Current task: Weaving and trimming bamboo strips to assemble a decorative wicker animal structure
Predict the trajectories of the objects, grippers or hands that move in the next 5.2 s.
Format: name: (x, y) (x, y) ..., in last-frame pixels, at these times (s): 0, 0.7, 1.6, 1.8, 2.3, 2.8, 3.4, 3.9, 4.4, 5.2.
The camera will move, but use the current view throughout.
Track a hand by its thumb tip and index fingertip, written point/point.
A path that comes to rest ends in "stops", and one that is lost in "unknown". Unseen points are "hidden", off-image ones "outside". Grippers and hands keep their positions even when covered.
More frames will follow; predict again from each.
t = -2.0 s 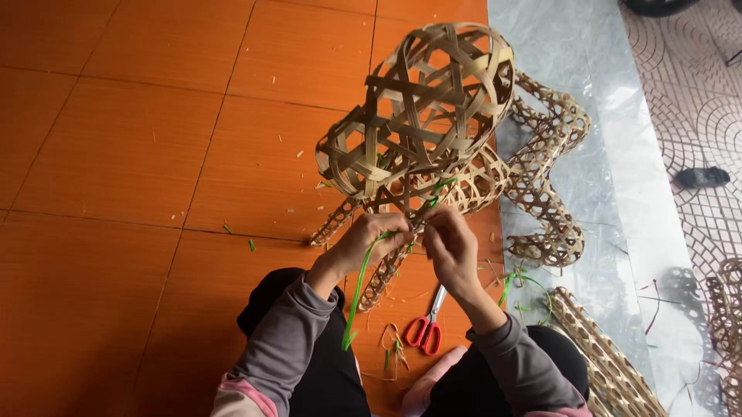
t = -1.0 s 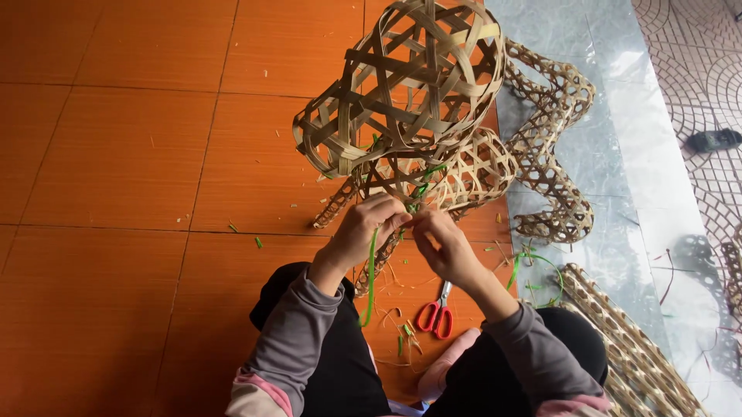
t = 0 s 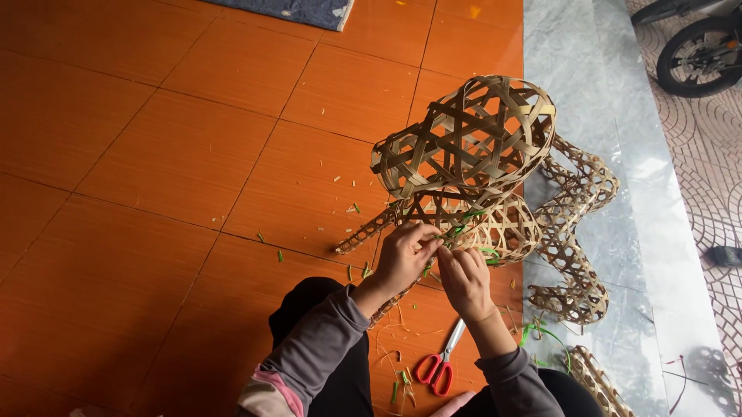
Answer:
large woven bamboo animal with green ties: (466, 191) (468, 192) (461, 196) (457, 197) (461, 202) (464, 200) (472, 194) (471, 192) (467, 188) (202, 127)
red-handled scissors: (443, 358) (443, 358) (443, 358) (443, 358) (450, 353) (461, 329) (444, 263) (439, 353) (452, 366) (450, 367)
green tying strip: (481, 251) (453, 294) (374, 336) (378, 338) (323, 288) (418, 267) (427, 276) (412, 301) (397, 325) (397, 325)
left hand: (441, 242)/(441, 237) (433, 249)/(432, 244) (445, 256)/(432, 246) (436, 247)/(430, 253) (430, 250)/(428, 255) (424, 247)/(423, 256) (422, 249)/(423, 259) (442, 303)/(444, 301) (407, 243)/(395, 231) (238, 189)/(239, 183)
right hand: (441, 254)/(437, 249) (432, 247)/(425, 247) (391, 319)/(390, 319) (416, 319)/(419, 327) (438, 365)/(462, 358) (455, 348)/(446, 340) (460, 268)/(431, 279) (430, 343)/(435, 342) (419, 358)/(424, 358) (400, 365)/(401, 363)

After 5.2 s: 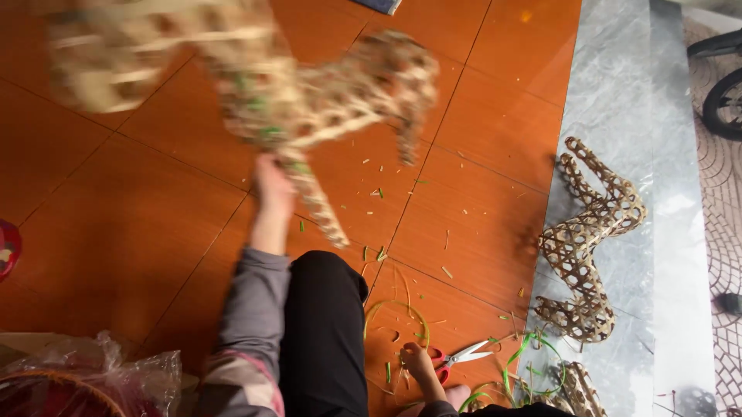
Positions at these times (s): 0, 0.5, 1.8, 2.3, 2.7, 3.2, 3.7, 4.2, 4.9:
large woven bamboo animal with green ties: (267, 87) (70, 177) (142, 162) stops
smaller two-legged woven bamboo animal: (577, 241) (577, 241) (577, 241) (577, 241) (594, 244) (608, 241) (589, 194) (552, 140) (567, 101)
left hand: (285, 153)/(287, 147) (42, 222)/(63, 210) (454, 313)/(455, 320) (486, 261)/(494, 265) (449, 270)/(451, 261) (440, 276)/(444, 264) (494, 270)/(478, 227) (461, 243)/(453, 208) (454, 233)/(441, 199)
right hand: (400, 350)/(401, 349) (400, 364)/(401, 364) (446, 311)/(463, 288) (467, 288)/(463, 285) (584, 325)/(583, 355) (584, 316)/(564, 316) (506, 281)/(482, 258) (427, 353)/(440, 355) (432, 373)/(461, 373)

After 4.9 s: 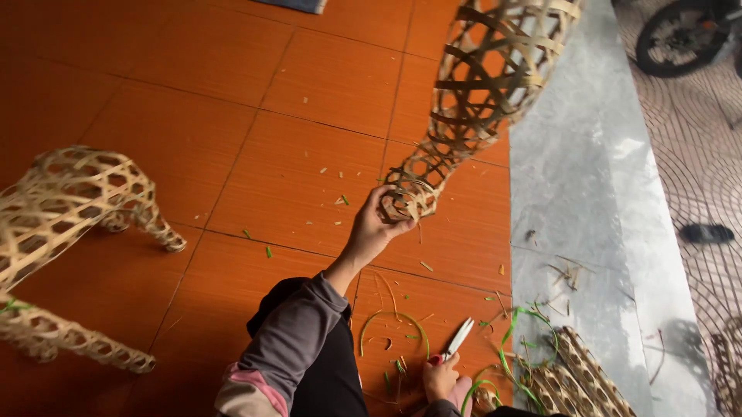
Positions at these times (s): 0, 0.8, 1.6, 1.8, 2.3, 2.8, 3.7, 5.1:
smaller two-legged woven bamboo animal: (493, 70) (569, 139) (607, 232) (596, 223) (593, 202) (525, 136) (433, 121) (485, 215)
red-handled scissors: (446, 353) (466, 259) (456, 269) (454, 269) (453, 263) (469, 277) (449, 238) (441, 267)
left hand: (414, 222)/(396, 191) (426, 261)/(420, 220) (432, 264)/(424, 219) (433, 264)/(421, 221) (432, 261)/(416, 222) (422, 236)/(410, 203) (399, 202)/(393, 202) (400, 195)/(400, 216)
right hand: (430, 360)/(457, 353) (463, 276)/(465, 261) (443, 287)/(449, 279) (441, 287)/(446, 278) (440, 281)/(443, 271) (442, 280)/(446, 274) (430, 249)/(438, 243) (445, 279)/(444, 267)

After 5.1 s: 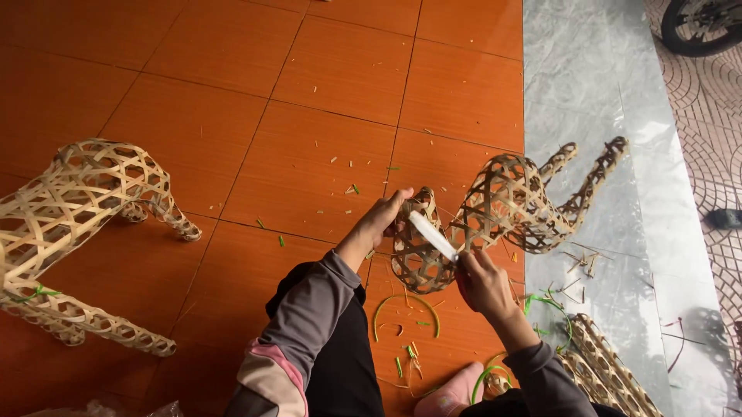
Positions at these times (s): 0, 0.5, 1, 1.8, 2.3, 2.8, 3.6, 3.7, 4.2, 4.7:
smaller two-legged woven bamboo animal: (499, 203) (479, 146) (467, 161) (468, 139) (433, 168) (428, 164) (456, 153) (458, 153) (468, 155) (469, 156)
red-handled scissors: (452, 254) (478, 231) (422, 240) (449, 284) (448, 339) stops
left hand: (410, 183)/(412, 204) (395, 173)/(401, 190) (394, 182)/(396, 195) (400, 186)/(407, 198) (406, 213)/(418, 217) (434, 234)/(440, 233) (448, 221)/(419, 177) (444, 218)/(418, 176) (451, 220)/(434, 189) (453, 226)/(433, 195)
right hand: (457, 267)/(456, 255) (445, 258)/(460, 241) (431, 261)/(441, 244) (448, 284)/(452, 289) (447, 280)/(438, 261) (488, 225)/(505, 211) (457, 212)/(488, 183) (466, 220)/(487, 195) (455, 235)/(450, 226) (455, 236)/(447, 233)

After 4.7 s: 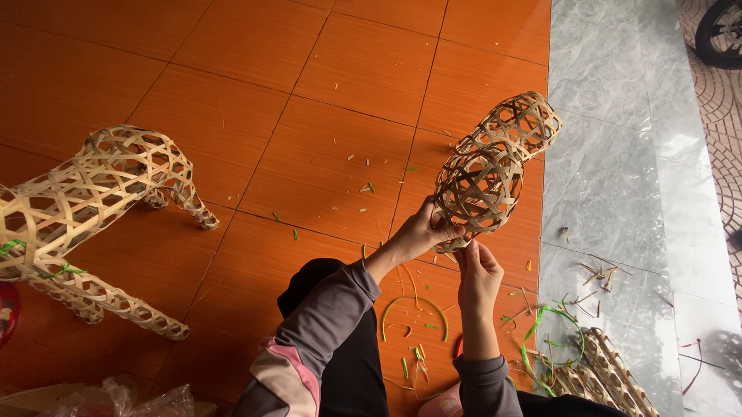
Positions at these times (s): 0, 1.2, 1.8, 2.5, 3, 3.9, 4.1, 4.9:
smaller two-legged woven bamboo animal: (493, 160) (467, 139) (495, 151) (502, 167) (501, 170) (504, 169) (497, 172) (507, 187)
red-handled scissors: (459, 345) (477, 330) (482, 279) (498, 285) (489, 281) (478, 265) stops
left hand: (473, 230)/(454, 198) (411, 175)/(410, 168) (441, 197)/(434, 181) (460, 234)/(445, 204) (475, 248)/(458, 218) (458, 219)/(450, 193) (429, 216)/(426, 192) (430, 213)/(428, 187)
right hand: (473, 241)/(465, 237) (471, 338)/(480, 342) (460, 284)/(457, 280) (472, 286)/(468, 295) (473, 280)/(464, 285) (452, 265)/(451, 269) (440, 258)/(440, 264) (447, 265)/(451, 266)

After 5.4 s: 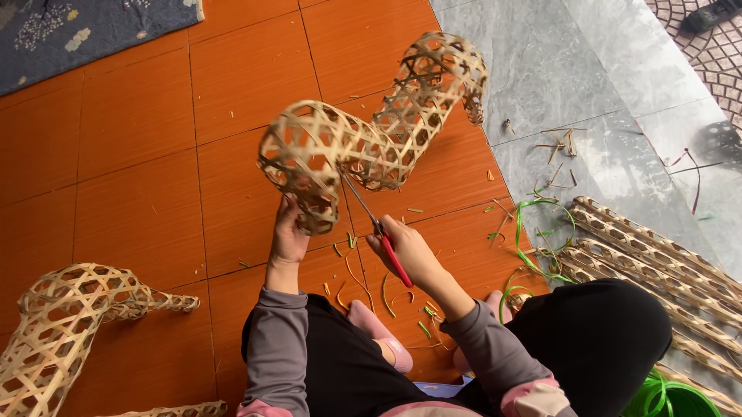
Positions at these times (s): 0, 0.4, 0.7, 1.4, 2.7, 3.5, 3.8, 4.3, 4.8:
smaller two-legged woven bamboo animal: (383, 145) (368, 141) (383, 138) (388, 133) (381, 169) (378, 168) (391, 148) (369, 163) (293, 133)
red-handled scissors: (378, 228) (378, 218) (372, 207) (384, 200) (451, 153) (440, 162) (426, 197) (440, 236) (448, 260)
left hand: (295, 194)/(305, 177) (285, 195)/(294, 177) (311, 199)/(314, 176) (325, 192)/(335, 174) (275, 223)/(293, 202) (280, 224)/(294, 199) (331, 237)/(327, 197) (398, 259)/(379, 207) (302, 208)/(289, 174)
right hand: (369, 239)/(380, 235) (367, 229)/(379, 223) (364, 216)/(373, 216) (385, 209)/(387, 205) (462, 140)/(435, 153) (435, 161)/(427, 174) (410, 207)/(420, 213) (425, 221)/(426, 225) (435, 267)/(440, 263)

